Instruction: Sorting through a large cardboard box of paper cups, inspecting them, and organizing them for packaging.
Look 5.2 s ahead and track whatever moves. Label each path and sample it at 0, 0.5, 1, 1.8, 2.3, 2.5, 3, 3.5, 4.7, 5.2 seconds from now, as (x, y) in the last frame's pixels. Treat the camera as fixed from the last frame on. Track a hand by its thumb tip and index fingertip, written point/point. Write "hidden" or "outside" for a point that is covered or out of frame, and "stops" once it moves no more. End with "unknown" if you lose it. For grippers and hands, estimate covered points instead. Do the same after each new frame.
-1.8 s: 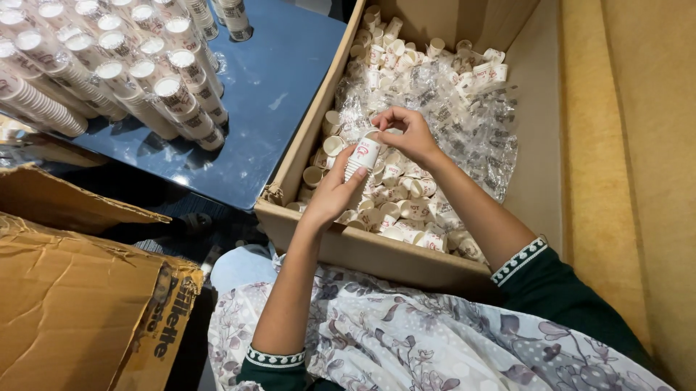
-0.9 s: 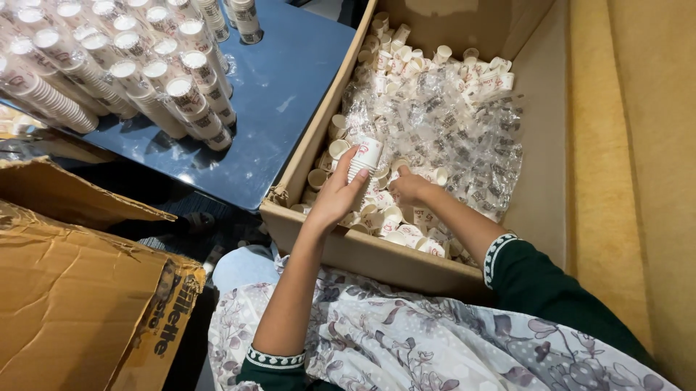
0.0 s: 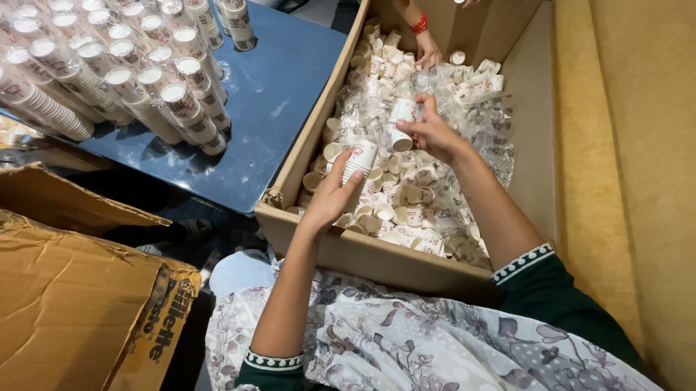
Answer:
stack of white printed paper cups: (359, 163) (372, 177) (372, 170) (353, 156) (355, 155) (356, 156) (378, 165) (374, 156) (376, 153) (383, 164)
white paper cup: (400, 137) (404, 153) (379, 158) hidden hidden hidden hidden hidden hidden hidden
white paper cup: (403, 112) (385, 126) (381, 115) (356, 141) hidden hidden hidden hidden hidden hidden
left hand: (360, 173)/(352, 149) (372, 187)/(368, 158) (369, 186)/(365, 154) (352, 168)/(343, 140) (355, 169)/(345, 141) (354, 168)/(346, 142) (377, 185)/(370, 149) (370, 180)/(364, 141) (371, 182)/(365, 138) (375, 189)/(374, 145)
right hand: (397, 126)/(412, 102) (392, 132)/(387, 113) (385, 128)/(394, 110) (383, 169)/(385, 170) (376, 164)/(380, 145) (378, 145)/(389, 133) (400, 147)/(397, 138) (422, 197)/(421, 195) (398, 213)/(391, 208) (395, 161)/(399, 153)

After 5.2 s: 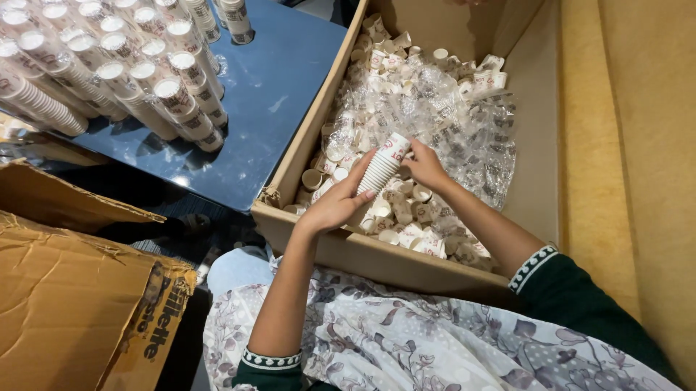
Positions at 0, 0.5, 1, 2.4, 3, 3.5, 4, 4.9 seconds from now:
stack of white printed paper cups: (382, 167) (390, 177) (385, 169) (371, 156) (352, 142) (205, 129) (225, 149) (225, 149)
clear plastic sleeve: hidden hidden hidden hidden hidden (422, 127) (397, 115) (357, 201)
white paper cup: hidden (421, 122) (414, 132) (389, 127) hidden hidden hidden hidden
left hand: (374, 193)/(373, 148) (378, 199)/(382, 154) (377, 195)/(380, 151) (369, 185)/(364, 144) (355, 175)/(345, 136) (232, 147)/(190, 123) (240, 168)/(186, 151) (364, 170)/(353, 151)
right hand: (394, 163)/(398, 154) (426, 127)/(430, 118) (424, 127)/(421, 118) (424, 140)/(423, 127) (431, 131)/(421, 116) (443, 132)/(436, 122) (454, 105)/(458, 83) (398, 134)/(378, 134)

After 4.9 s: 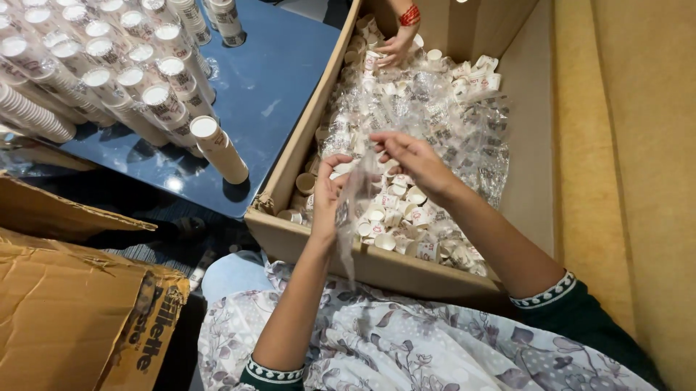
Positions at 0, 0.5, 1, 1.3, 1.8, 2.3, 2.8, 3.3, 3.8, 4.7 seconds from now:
stack of white printed paper cups: (219, 150) (219, 150) (219, 150) (219, 150) (192, 169) (327, 234) (327, 226) (306, 228) (308, 235) (254, 170)
clear plastic sleeve: (352, 206) (320, 232) (172, 89) (205, 127) (184, 173) (328, 234) (328, 223) (306, 226) (310, 243) (247, 172)
left hand: (359, 175)/(348, 157) (308, 174)/(306, 168) (165, 139)/(178, 144) (187, 161)/(189, 169) (225, 166)/(214, 172) (245, 146)/(244, 152) (288, 177)/(295, 162) (253, 170)/(272, 181) (253, 163)/(272, 159) (295, 184)/(258, 159)
right hand: (393, 139)/(374, 139) (346, 162)/(354, 155) (209, 113)/(208, 118) (226, 137)/(231, 136) (224, 126)/(222, 140) (284, 147)/(280, 165) (324, 135)/(314, 147) (317, 114)/(316, 118) (292, 152)/(299, 138) (317, 130)/(305, 126)

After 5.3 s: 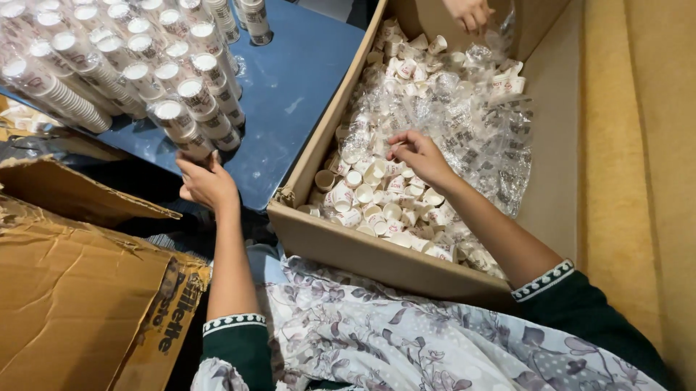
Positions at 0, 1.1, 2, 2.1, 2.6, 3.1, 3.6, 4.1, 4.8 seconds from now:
stack of white printed paper cups: (183, 133) (193, 116) stops
clear plastic sleeve: (183, 133) (193, 116) stops
short stack of white printed paper cups: hidden hidden (367, 172) (368, 173) (388, 180) (383, 177) (376, 167) stops
white paper cup: hidden hidden hidden hidden hidden hidden hidden (403, 172) (439, 167)
left hand: (215, 152)/(177, 151) (224, 150)/(174, 151) (368, 168)/(371, 166) (369, 167)/(374, 161) (391, 177)/(388, 163) (370, 166)/(375, 163) (375, 165)/(372, 158) (369, 164)/(366, 160) (376, 163)/(374, 156)
right hand: (394, 147)/(388, 141) (393, 233)/(386, 217) (403, 191)/(398, 161) (406, 195)/(409, 169) (400, 189)/(402, 169) (388, 163)/(374, 149) (381, 203)/(379, 183) (395, 191)/(399, 156) (417, 150)/(413, 138)

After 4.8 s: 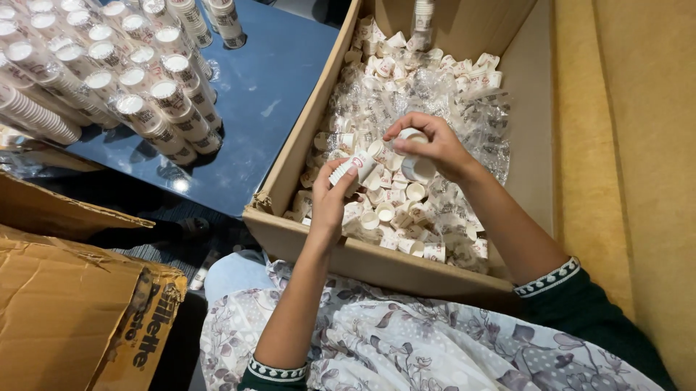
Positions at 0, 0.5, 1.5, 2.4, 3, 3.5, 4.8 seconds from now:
short stack of white printed paper cups: (352, 171) (369, 178) (380, 187) (371, 179) (369, 189) (371, 183) (362, 180)
white paper cup: (411, 141) (403, 162) hidden hidden hidden hidden hidden
white paper cup: (419, 168) (414, 188) (414, 172) hidden hidden hidden hidden
white paper cup: hidden hidden hidden hidden hidden (382, 151) (366, 171)
left hand: (354, 169)/(353, 161) (365, 175)/(370, 165) (383, 189)/(384, 181) (379, 187)/(367, 172) (377, 201)/(362, 181) (378, 193)/(364, 178) (372, 187)/(354, 182)
right hand: (395, 153)/(390, 141) (402, 136)/(374, 149) (405, 117)/(380, 140) (384, 212)/(388, 194) (384, 222)/(396, 209) (381, 156)/(372, 143) (387, 209)/(385, 197)

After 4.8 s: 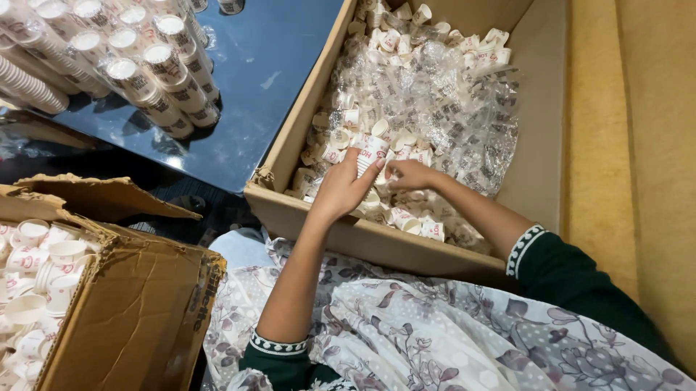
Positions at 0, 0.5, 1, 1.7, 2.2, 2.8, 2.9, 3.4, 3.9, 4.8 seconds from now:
short stack of white printed paper cups: (370, 156) (376, 160) (345, 147) (360, 157) (372, 159) (377, 155) (377, 158) (371, 154) (378, 162) (376, 161)
white paper cup: hidden (413, 163) (385, 139) (377, 117) (381, 141) hidden hidden hidden hidden hidden
white paper cup: hidden hidden hidden (400, 133) (408, 135) (387, 142) (385, 146) hidden hidden hidden
pile of clear printed plastic sleeves: (451, 105) (451, 105) (451, 105) (451, 105) (451, 105) (451, 105) (451, 105) (451, 105) (453, 96) (438, 91)
left hand: (380, 164)/(361, 159) (382, 165)/(377, 156) (334, 133)/(358, 134) (357, 144)/(369, 140) (379, 154)/(382, 153) (381, 161)/(373, 143) (381, 161)/(374, 145) (376, 154)/(370, 145) (383, 162)/(377, 155) (381, 162)/(377, 151)
right hand: (391, 189)/(389, 178) (406, 161)/(403, 164) (393, 127)/(380, 125) (403, 117)/(388, 104) (411, 115)/(385, 106) (392, 118)/(368, 122) (386, 122)/(363, 129) (385, 168)/(385, 181) (452, 166)/(466, 148) (402, 184)/(410, 181)

